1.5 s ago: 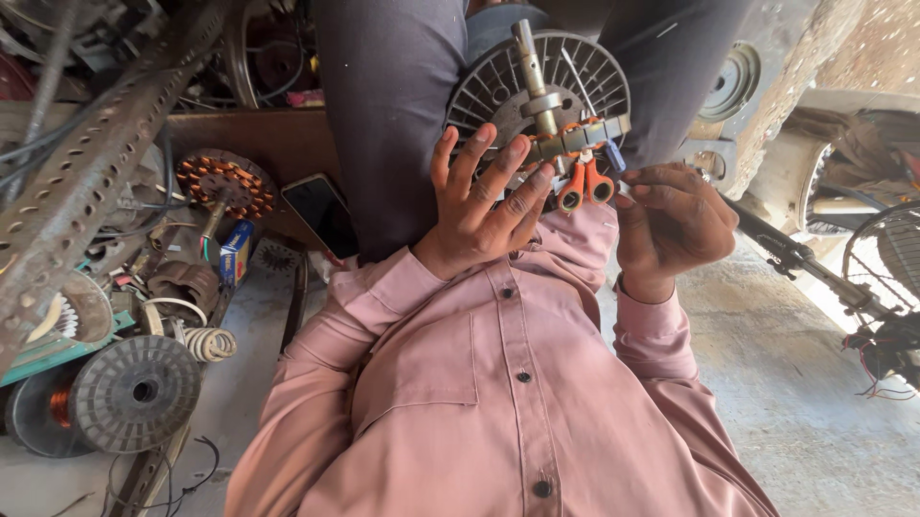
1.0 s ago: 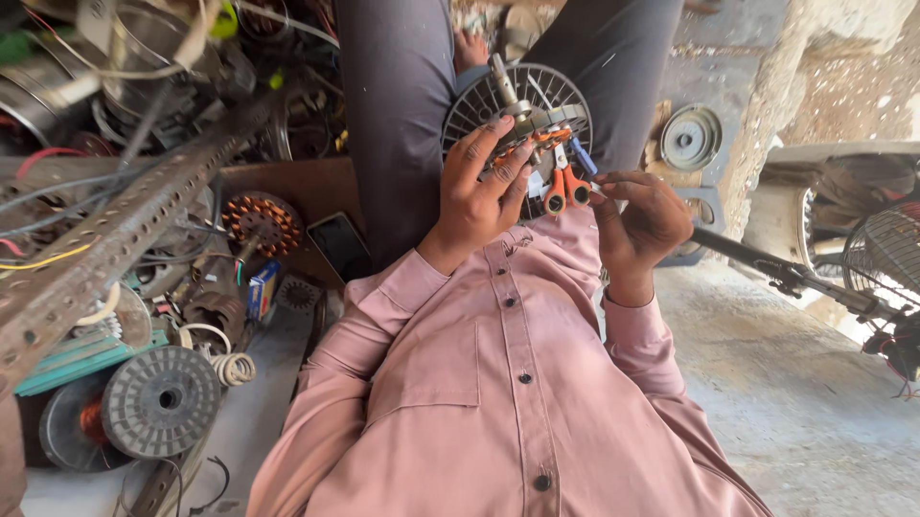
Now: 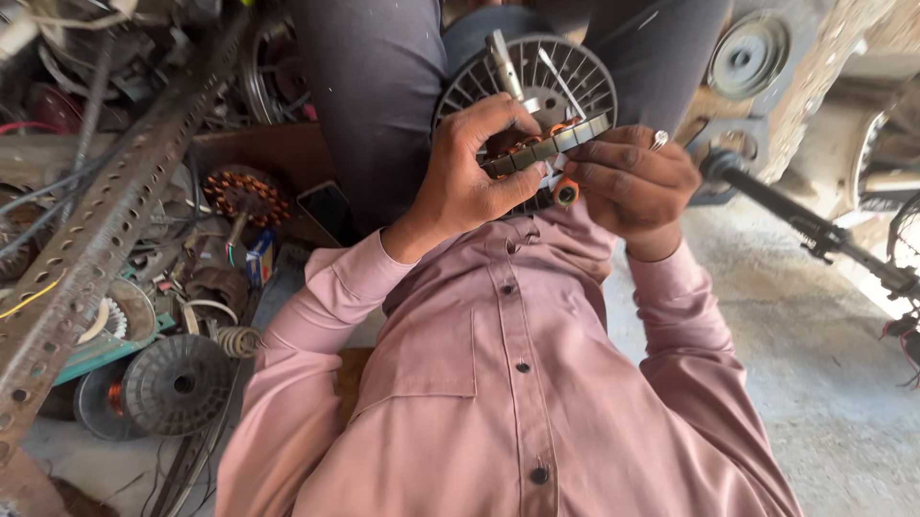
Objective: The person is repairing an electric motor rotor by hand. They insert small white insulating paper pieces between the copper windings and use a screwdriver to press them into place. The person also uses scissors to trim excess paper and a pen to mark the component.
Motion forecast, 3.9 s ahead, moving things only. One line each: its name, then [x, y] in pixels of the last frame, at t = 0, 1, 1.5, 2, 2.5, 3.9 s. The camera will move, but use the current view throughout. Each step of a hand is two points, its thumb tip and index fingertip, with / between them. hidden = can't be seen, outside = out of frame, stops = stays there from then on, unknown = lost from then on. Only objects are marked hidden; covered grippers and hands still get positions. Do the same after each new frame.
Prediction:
copper-wound motor rotor with shaft: [543, 146] [537, 126] [529, 132] [528, 131] [520, 115] [537, 102]
left hand: [537, 164]/[529, 142] [551, 152]/[531, 130] [547, 155]/[528, 136] [547, 155]/[532, 134] [526, 148]/[515, 118] [537, 157]/[530, 117]
right hand: [572, 158]/[569, 159] [559, 143]/[557, 139] [555, 150]/[555, 144] [552, 145]/[546, 142] [540, 141]/[544, 135] [539, 166]/[565, 151]

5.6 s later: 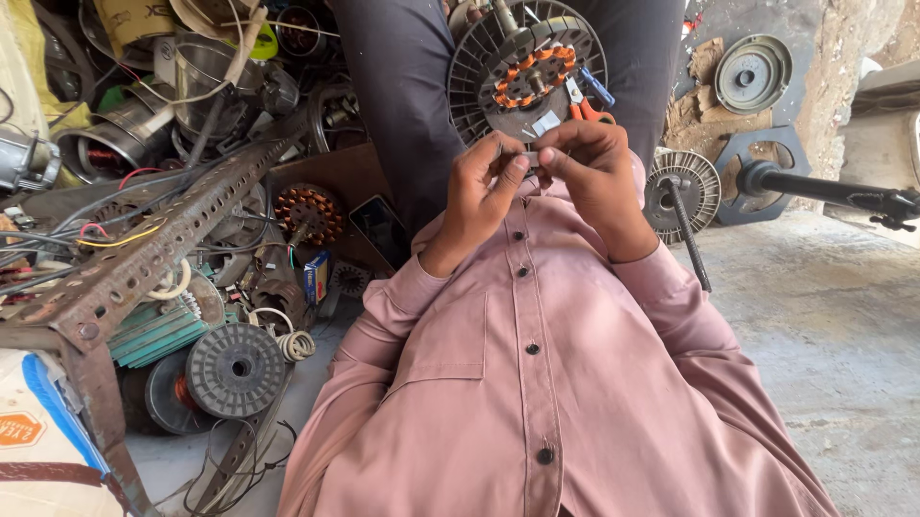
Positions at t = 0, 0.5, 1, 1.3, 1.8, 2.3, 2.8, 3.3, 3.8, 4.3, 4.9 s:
small white insulating paper piece: [530, 157] [546, 169] [548, 173] [545, 167] [547, 167] [550, 159] [553, 167] [563, 169] [554, 143] hidden hidden
left hand: [525, 155]/[523, 160] [543, 166]/[537, 172] [549, 172]/[537, 173] [541, 163]/[539, 167] [544, 169]/[539, 165] [546, 156]/[542, 154] [550, 160]/[547, 164] [560, 165]/[552, 163] [551, 144]/[543, 136] [516, 90]/[483, 52] [520, 106]/[501, 81]
right hand: [544, 154]/[541, 145] [561, 167]/[555, 163] [556, 169]/[553, 166] [545, 180]/[549, 164] [552, 167]/[557, 150] [555, 166]/[558, 157] [565, 173]/[560, 166] [570, 177]/[568, 169] [555, 145]/[563, 132] [563, 93]/[558, 91] [557, 89]/[564, 92]

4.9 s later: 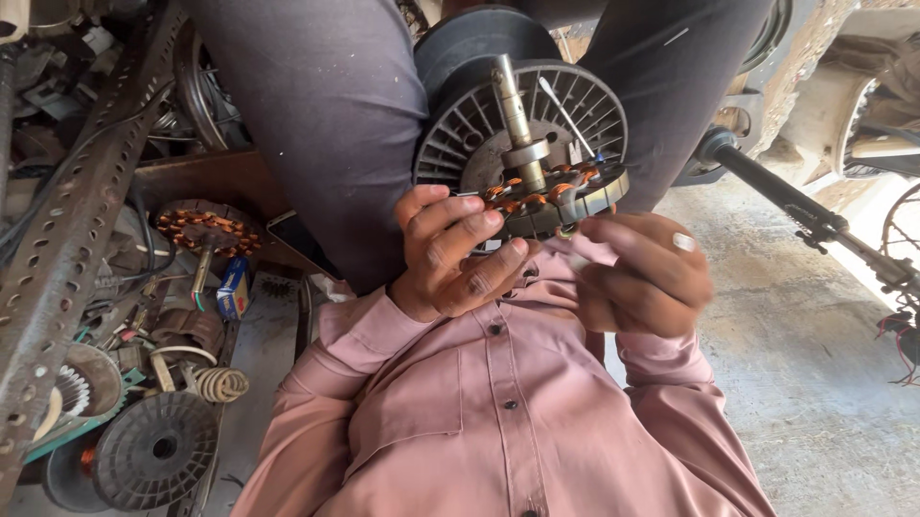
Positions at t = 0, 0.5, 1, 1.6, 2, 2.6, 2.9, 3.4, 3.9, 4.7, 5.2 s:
copper-wound motor rotor with shaft: [553, 200] [545, 206] [540, 201] [540, 198] [540, 199] [538, 193] [530, 203] [538, 217] [541, 216] [555, 169] [555, 165]
small white insulating paper piece: hidden hidden [555, 235] [535, 232] [529, 233] hidden hidden hidden hidden hidden hidden
left hand: [535, 244]/[522, 249] [533, 242]/[514, 189] [518, 230]/[521, 201] [520, 228]/[516, 203] [522, 232]/[517, 200] [520, 228]/[513, 189] [509, 239]/[504, 198] [505, 250]/[507, 209] [506, 219]/[509, 217] [515, 227]/[509, 185] [504, 267]/[482, 240]
right hand: [593, 252]/[603, 267] [591, 235]/[602, 238] [563, 234]/[562, 238] [546, 224]/[544, 224] [542, 227]/[541, 224] [546, 223]/[530, 216] [531, 239]/[551, 218] [550, 252]/[567, 250] [561, 245]/[588, 233] [551, 234]/[557, 224] [508, 271]/[506, 264]

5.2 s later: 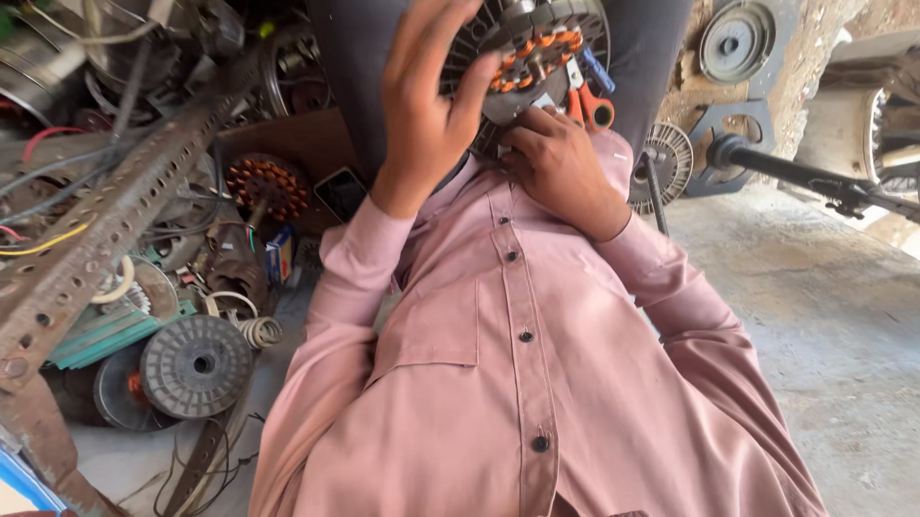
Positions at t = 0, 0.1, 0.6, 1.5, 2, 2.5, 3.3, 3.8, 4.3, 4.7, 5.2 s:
small white insulating paper piece: [505, 151] [505, 150] [535, 159] [567, 168] [568, 166] [565, 159] [564, 163] [560, 138] [558, 38] [521, 36] [508, 32]
left hand: [491, 58]/[471, 17] [475, 86]/[458, 54] [535, 156]/[530, 152] [570, 169]/[557, 171] [567, 167]/[557, 172] [562, 167]/[558, 153] [565, 165]/[558, 164] [556, 145]/[553, 138] [509, 46]/[496, 13] [503, 56]/[506, 25] [508, 50]/[500, 27]
right hand: [510, 161]/[506, 148] [510, 161]/[507, 146] [541, 158]/[550, 154] [580, 172]/[570, 167] [566, 178]/[571, 165] [570, 158]/[574, 151] [567, 168]/[565, 162] [559, 143]/[566, 128] [553, 50]/[558, 51] [525, 36]/[522, 38] [511, 26]/[510, 24]

